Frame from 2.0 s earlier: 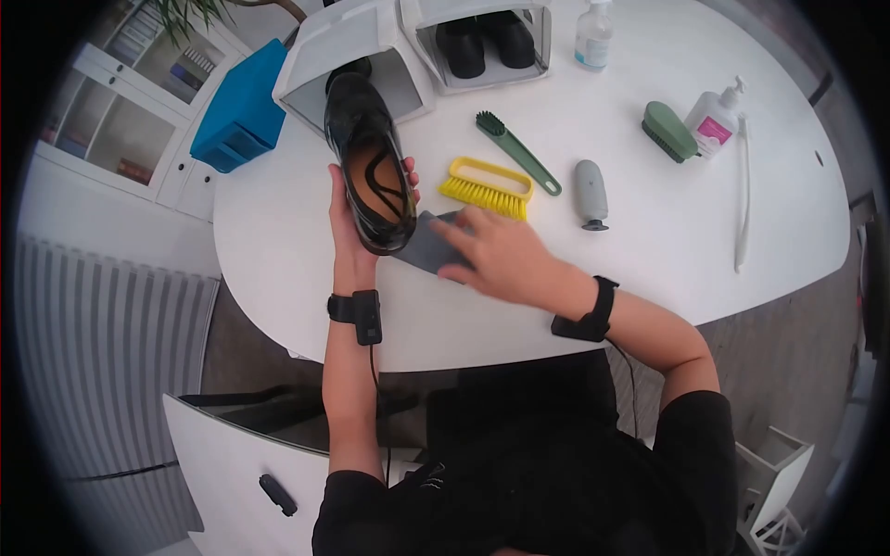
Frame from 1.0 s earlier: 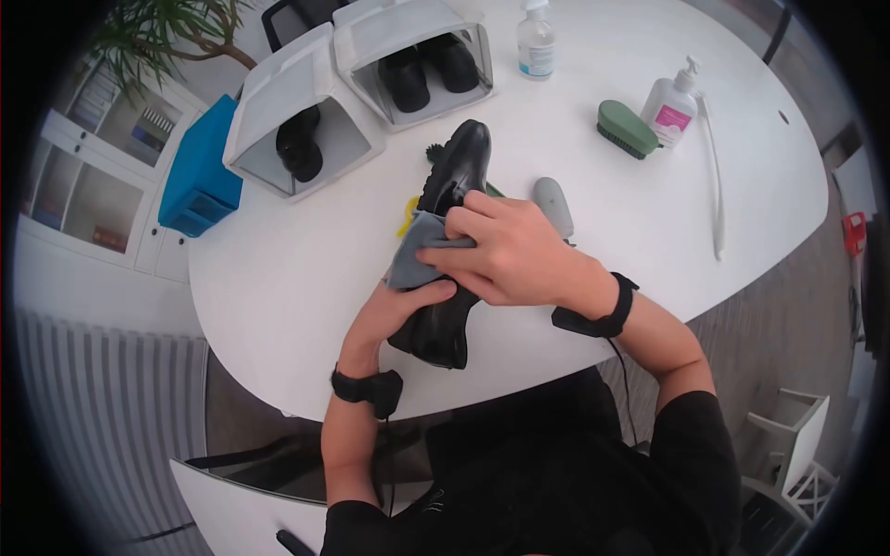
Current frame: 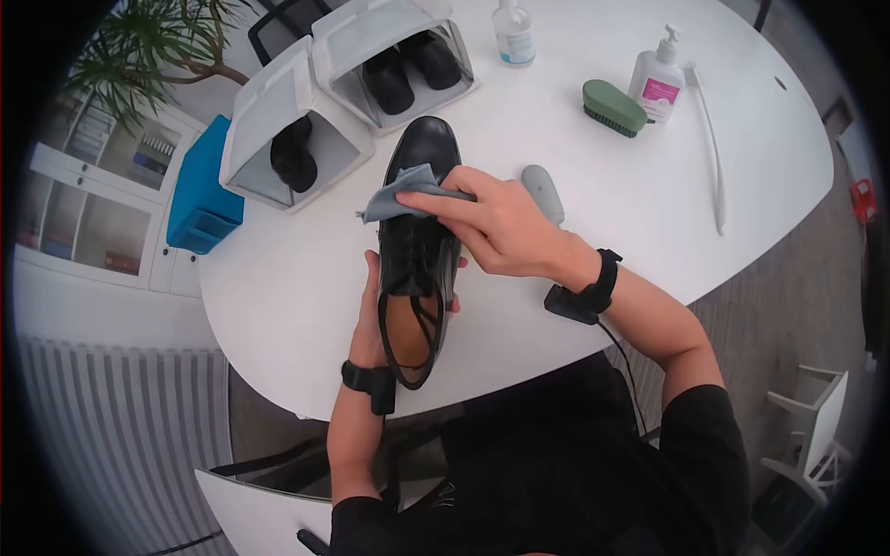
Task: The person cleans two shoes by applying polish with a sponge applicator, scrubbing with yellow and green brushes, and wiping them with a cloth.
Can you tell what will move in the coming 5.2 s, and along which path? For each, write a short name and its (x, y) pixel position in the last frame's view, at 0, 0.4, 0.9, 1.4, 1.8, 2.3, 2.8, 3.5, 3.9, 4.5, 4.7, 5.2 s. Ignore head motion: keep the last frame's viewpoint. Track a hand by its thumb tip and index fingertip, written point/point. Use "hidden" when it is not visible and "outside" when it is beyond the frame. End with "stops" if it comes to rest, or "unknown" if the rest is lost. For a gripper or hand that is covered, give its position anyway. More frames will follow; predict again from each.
black leather lace-up shoe: (419, 250) (423, 250) (390, 260) (399, 249) (382, 229) (377, 229) (438, 241) (363, 237) (375, 244) (293, 249) (330, 238) (391, 245)
grey cloth: (403, 195) (479, 142) (386, 225) (437, 149) (369, 279) (393, 298) (393, 163) (403, 304) (395, 246) (404, 301) (369, 302) (369, 302)
long-handled green brush: (464, 177) (464, 177) (464, 177) (464, 177) (464, 177) (464, 177) (464, 177) (464, 177) (464, 177) (464, 177) (453, 170) (465, 157)
left hand: (361, 248)/(438, 235) (421, 269)/(452, 248) (394, 259)/(418, 253) (375, 261)/(428, 243) (396, 251)/(403, 225) (335, 235)/(389, 212) (385, 237)/(409, 215) (316, 239)/(364, 213) (352, 245)/(384, 223) (263, 261)/(298, 217) (287, 257)/(348, 212) (346, 247)/(417, 228)
right hand: (450, 215)/(404, 195) (484, 133)/(457, 131) (424, 264)/(385, 235) (452, 176)/(441, 143) (405, 317)/(366, 282) (431, 319)/(390, 311) (399, 174)/(390, 163) (441, 317)/(399, 312) (415, 272)/(370, 253) (428, 307)/(405, 284) (453, 209)/(451, 190) (464, 168)/(470, 159)

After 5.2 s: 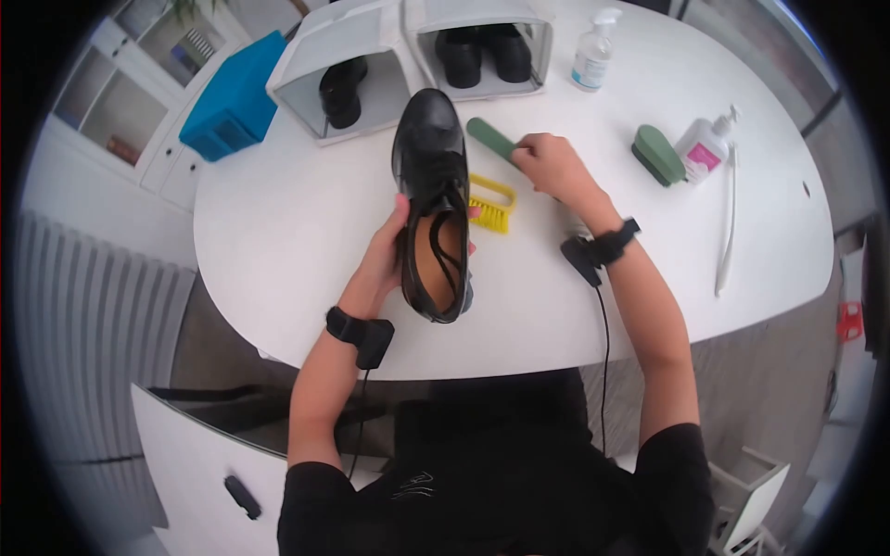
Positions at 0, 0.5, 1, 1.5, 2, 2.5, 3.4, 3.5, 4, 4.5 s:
black leather lace-up shoe: (432, 202) (458, 226) (464, 230) (470, 233) (458, 229) (458, 220) (450, 214) (443, 212) (443, 214) (431, 204)
long-handled green brush: (510, 150) (527, 169) (513, 169) (562, 141) (521, 174) (540, 139) (532, 135) (504, 166) (524, 137) (474, 183)
left hand: (391, 187)/(459, 195) (474, 243)/(452, 183) (481, 253)/(454, 192) (474, 261)/(456, 200) (456, 240)/(449, 203) (428, 216)/(477, 228) (394, 199)/(478, 212) (386, 192)/(475, 208) (390, 195)/(476, 208) (386, 184)/(474, 198)
right hand: (516, 158)/(522, 153) (540, 195)/(526, 152) (532, 196)/(517, 150) (582, 151)/(571, 138) (547, 202)/(529, 159) (567, 159)/(561, 133) (558, 162)/(550, 132) (539, 187)/(526, 147) (540, 163)/(537, 133) (510, 216)/(499, 164)

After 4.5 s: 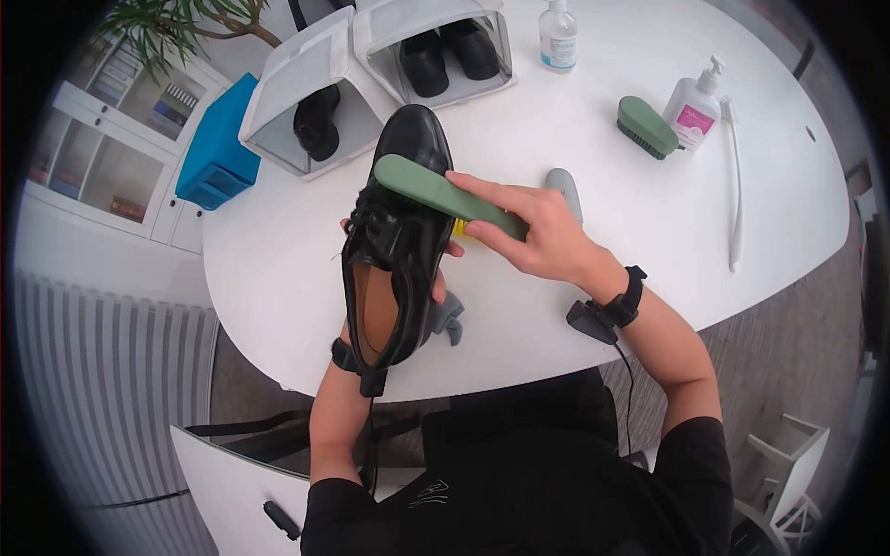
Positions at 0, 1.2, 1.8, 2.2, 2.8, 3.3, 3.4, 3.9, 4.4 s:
black leather lace-up shoe: (398, 234) (378, 235) (375, 233) (371, 238) (389, 236) stops
long-handled green brush: (449, 197) (451, 193) (470, 177) (456, 185) (448, 194) (494, 186) (481, 176) (482, 192) (463, 205)
left hand: (348, 224)/(442, 217) (353, 234)/(421, 215) (371, 223)/(417, 210) (367, 224)/(408, 210) (391, 234)/(426, 231) (408, 253)/(422, 232) (412, 252)/(424, 232) (406, 255)/(425, 240) (401, 251)/(424, 240)
right hand: (478, 232)/(457, 180) (475, 226)/(454, 179) (487, 210)/(470, 165) (478, 219)/(457, 177) (471, 221)/(453, 183) (516, 210)/(497, 177) (512, 206)/(494, 174) (513, 208)/(485, 170) (495, 231)/(469, 200)

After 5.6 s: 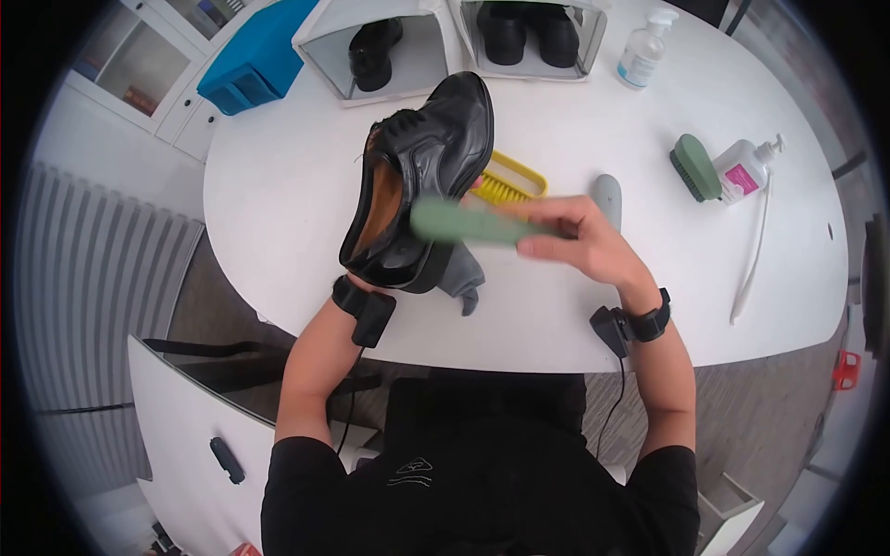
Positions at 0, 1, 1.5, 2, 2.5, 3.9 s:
black leather lace-up shoe: (417, 181) (424, 175) (418, 167) (390, 150) (405, 150) (386, 152)
long-handled green brush: (489, 227) (432, 259) (476, 198) (465, 226) (460, 191) (454, 249)
left hand: (421, 169)/(461, 168) (434, 203)/(457, 175) (380, 146)/(431, 133) (346, 141)/(398, 131) (365, 140)/(406, 132) (329, 143)/(386, 135)
right hand: (518, 239)/(496, 198) (473, 276)/(443, 239) (500, 239)/(489, 190) (503, 248)/(481, 208) (489, 223)/(479, 175) (499, 258)/(458, 229)

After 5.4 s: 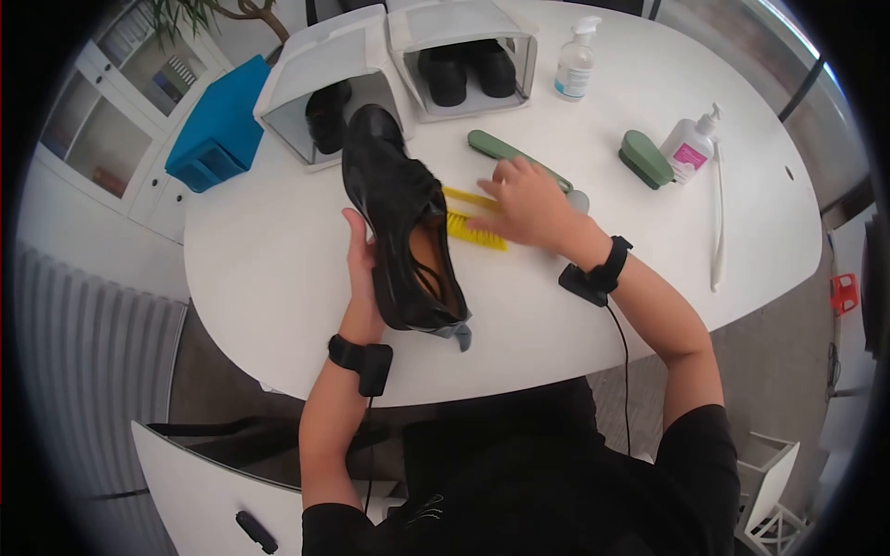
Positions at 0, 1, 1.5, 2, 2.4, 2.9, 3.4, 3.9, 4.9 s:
black leather lace-up shoe: (400, 220) (448, 248) (431, 239) (447, 246) (443, 241) stops
yellow scrub brush: (473, 220) (446, 159) (492, 108) (480, 139) (511, 106) (474, 165) (509, 100) (519, 121) (567, 118)
left hand: (339, 209)/(417, 209) (441, 251)/(455, 228) (398, 219)/(465, 212) (409, 230)/(475, 215) (401, 229)/(470, 211) (372, 217)/(467, 207) (377, 213)/(471, 209) (381, 211)/(472, 209) (383, 207)/(469, 207)
right hand: (484, 217)/(480, 180) (478, 169)/(437, 120) (516, 126)/(507, 78) (496, 165)/(485, 104) (516, 120)/(519, 78) (486, 199)/(483, 129) (515, 118)/(527, 77) (526, 130)/(539, 128) (567, 115)/(579, 98)

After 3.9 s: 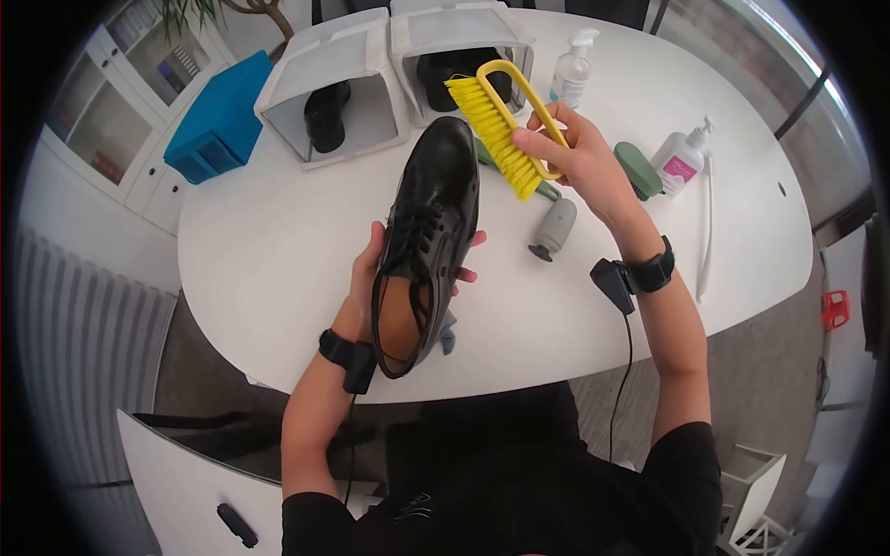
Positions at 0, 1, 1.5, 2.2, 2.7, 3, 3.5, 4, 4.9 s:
yellow scrub brush: (506, 128) (553, 125) (477, 176) (525, 147) (471, 200) (534, 166) (551, 161) (513, 181) (534, 195)
left hand: (371, 210)/(459, 212) (373, 206)/(456, 210) (380, 205)/(460, 212) (387, 208)/(467, 217) (382, 217)/(449, 223) (389, 208)/(464, 215) (394, 210)/(463, 225) (378, 227)/(439, 237) (379, 220)/(454, 238)
right hand: (514, 137)/(528, 136) (555, 124)/(569, 108) (509, 137)/(484, 152) (536, 118)/(533, 129) (479, 219)/(488, 167) (532, 184)/(554, 135) (550, 175)/(571, 137) (517, 201)/(535, 160) (554, 216)/(528, 164)

